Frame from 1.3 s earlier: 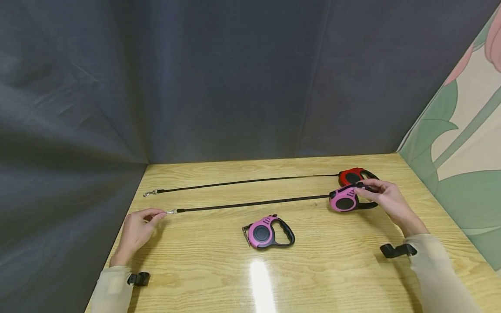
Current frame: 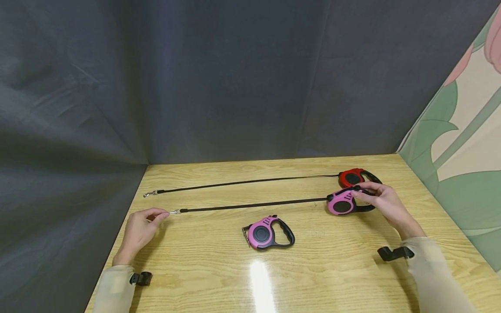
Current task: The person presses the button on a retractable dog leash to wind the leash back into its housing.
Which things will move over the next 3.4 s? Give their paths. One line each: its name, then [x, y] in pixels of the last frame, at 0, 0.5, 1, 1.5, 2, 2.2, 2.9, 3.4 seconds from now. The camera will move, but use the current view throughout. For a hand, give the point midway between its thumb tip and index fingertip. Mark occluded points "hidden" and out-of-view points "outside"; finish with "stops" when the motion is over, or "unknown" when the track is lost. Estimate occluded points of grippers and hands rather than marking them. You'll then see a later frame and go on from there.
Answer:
pink retractable dog leash: [346, 203] [344, 203] [343, 204] [343, 204] [342, 204] [340, 205] [337, 205] [335, 204]
right hand: [359, 190] [358, 191] [356, 191] [356, 190] [355, 191] [354, 191] [351, 191] [348, 191]

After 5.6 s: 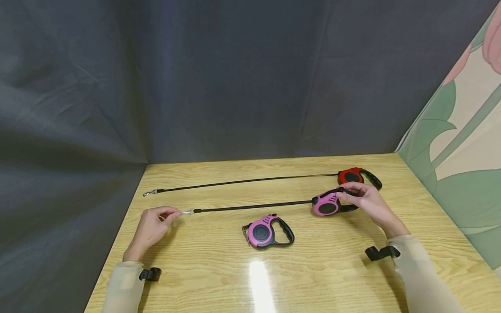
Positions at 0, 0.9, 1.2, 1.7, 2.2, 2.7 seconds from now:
right hand: [344, 192] [341, 191] [341, 191] [340, 191] [336, 191] [333, 192]

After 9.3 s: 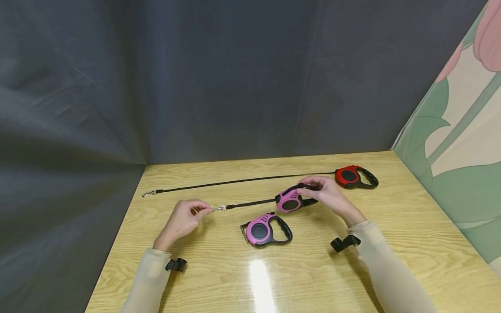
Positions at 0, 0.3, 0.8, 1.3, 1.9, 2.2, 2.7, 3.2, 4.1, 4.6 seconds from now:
pink retractable dog leash: [293, 201] [291, 201] [288, 201] [284, 203] [279, 203] [276, 204] [271, 205] [269, 204] [267, 202] [262, 198]
left hand: [217, 211] [219, 210] [221, 210] [225, 211] [228, 211] [230, 211] [234, 211] [235, 211] [240, 212] [253, 204]
right hand: [303, 189] [302, 188] [299, 190] [295, 191] [289, 191] [286, 192] [282, 193] [280, 193] [279, 188] [274, 182]

